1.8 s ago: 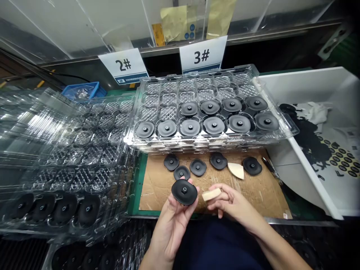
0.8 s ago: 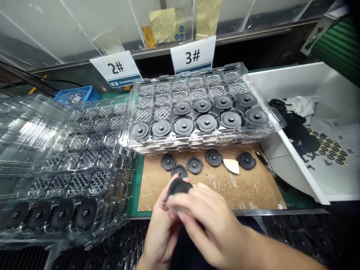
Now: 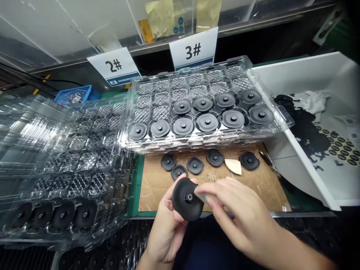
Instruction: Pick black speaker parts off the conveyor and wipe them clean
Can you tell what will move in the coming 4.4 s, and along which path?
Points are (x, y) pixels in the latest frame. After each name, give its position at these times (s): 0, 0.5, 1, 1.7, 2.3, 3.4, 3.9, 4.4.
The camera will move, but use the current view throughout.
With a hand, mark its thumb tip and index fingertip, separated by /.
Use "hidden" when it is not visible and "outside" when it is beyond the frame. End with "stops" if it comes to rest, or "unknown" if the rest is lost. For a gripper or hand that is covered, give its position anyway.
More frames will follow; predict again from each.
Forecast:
black oval speaker part: (188, 199) (185, 192) (181, 188) (178, 190) (175, 195) (177, 199) (180, 205) hidden
cream wedge sponge: (201, 195) (192, 211) (188, 210) (201, 190) (186, 212) (184, 216) (188, 187) (197, 179)
left hand: (184, 207)/(182, 177) (185, 197)/(177, 172) (175, 193)/(173, 172) (174, 199)/(170, 174) (177, 204)/(169, 177) (176, 205)/(175, 182) (170, 225)/(179, 186) unknown
right hand: (209, 210)/(194, 203) (207, 208)/(192, 202) (200, 198)/(186, 193) (207, 200)/(197, 189) (194, 208)/(182, 203) (180, 211)/(167, 208) (201, 207)/(186, 202) (206, 187)/(192, 186)

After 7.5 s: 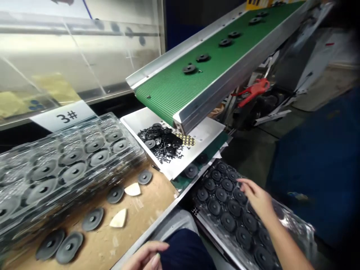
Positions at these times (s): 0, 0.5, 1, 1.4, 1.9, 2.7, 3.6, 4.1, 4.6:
cream wedge sponge: (119, 219) (119, 219) (119, 219) (119, 219) (116, 215) outside outside outside (43, 244)
black oval speaker part: hidden hidden (157, 157) outside outside outside outside outside outside
right hand: (242, 186)/(238, 183) (164, 154)/(165, 149) (157, 157)/(161, 158) (49, 257)/outside (104, 224)/(104, 219) outside outside outside (27, 249)/(8, 255)

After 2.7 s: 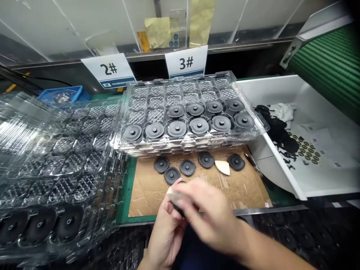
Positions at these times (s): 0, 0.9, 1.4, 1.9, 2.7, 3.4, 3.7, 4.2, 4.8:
cream wedge sponge: (173, 195) (180, 200) (191, 190) (201, 180) (213, 182) (178, 178) (198, 183) (188, 195) (197, 202)
black oval speaker part: (178, 204) (183, 207) (194, 215) (208, 225) (190, 186) (186, 192) (185, 186) (175, 184) (172, 182)
left hand: (177, 204)/(177, 180) (185, 205)/(182, 180) unknown
right hand: (193, 205)/(181, 191) (189, 207)/(173, 202) (212, 210)/(195, 210) (211, 185)/(200, 180) (212, 185)/(206, 175) (191, 192)/(177, 183) (207, 193)/(194, 183) (198, 191)/(186, 183) (203, 195)/(196, 192)

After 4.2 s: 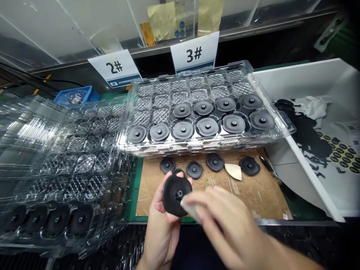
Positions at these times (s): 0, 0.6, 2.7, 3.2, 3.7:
cream wedge sponge: (191, 208) (203, 208) (169, 267) (182, 220) (186, 192)
black oval speaker part: (178, 195) (175, 192) hidden hidden (183, 223)
left hand: (183, 204)/(169, 175) (166, 202)/(165, 176) unknown
right hand: (203, 207)/(188, 198) (209, 202)/(202, 198) (202, 254)/(180, 254) (186, 257)/(175, 248) (200, 200)/(186, 197)

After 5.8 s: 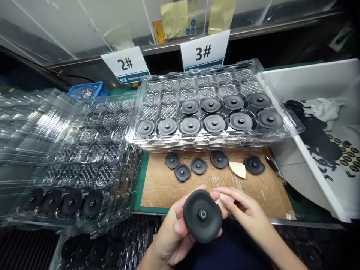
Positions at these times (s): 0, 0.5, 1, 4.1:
cream wedge sponge: (224, 201) (236, 210) (191, 228) (229, 186)
black oval speaker part: (202, 216) (202, 214) (197, 209) hidden
left hand: (184, 226)/(202, 189) (192, 229)/(199, 189) (195, 216)/(191, 184) (218, 213)/(218, 194)
right hand: (223, 197)/(214, 191) (231, 211)/(220, 196) (211, 243)/(190, 233) (306, 155)/(291, 151)

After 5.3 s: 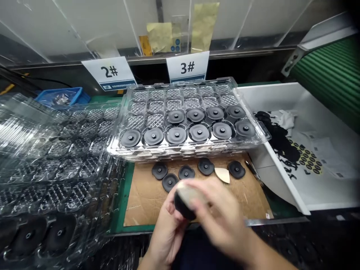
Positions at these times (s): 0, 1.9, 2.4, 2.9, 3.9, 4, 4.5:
cream wedge sponge: (190, 197) (207, 209) (202, 199) (195, 184) (173, 220) (197, 233) (210, 193)
black oval speaker part: (184, 204) (180, 227) hidden hidden (183, 209) (185, 219) (183, 221)
left hand: (177, 207)/(179, 183) (165, 242)/(182, 202) unknown
right hand: (202, 201)/(192, 185) (208, 205)/(202, 200) (192, 246)/(179, 242) (204, 194)/(190, 193) (194, 229)/(177, 220) (205, 234)/(188, 231) (211, 193)/(202, 186)

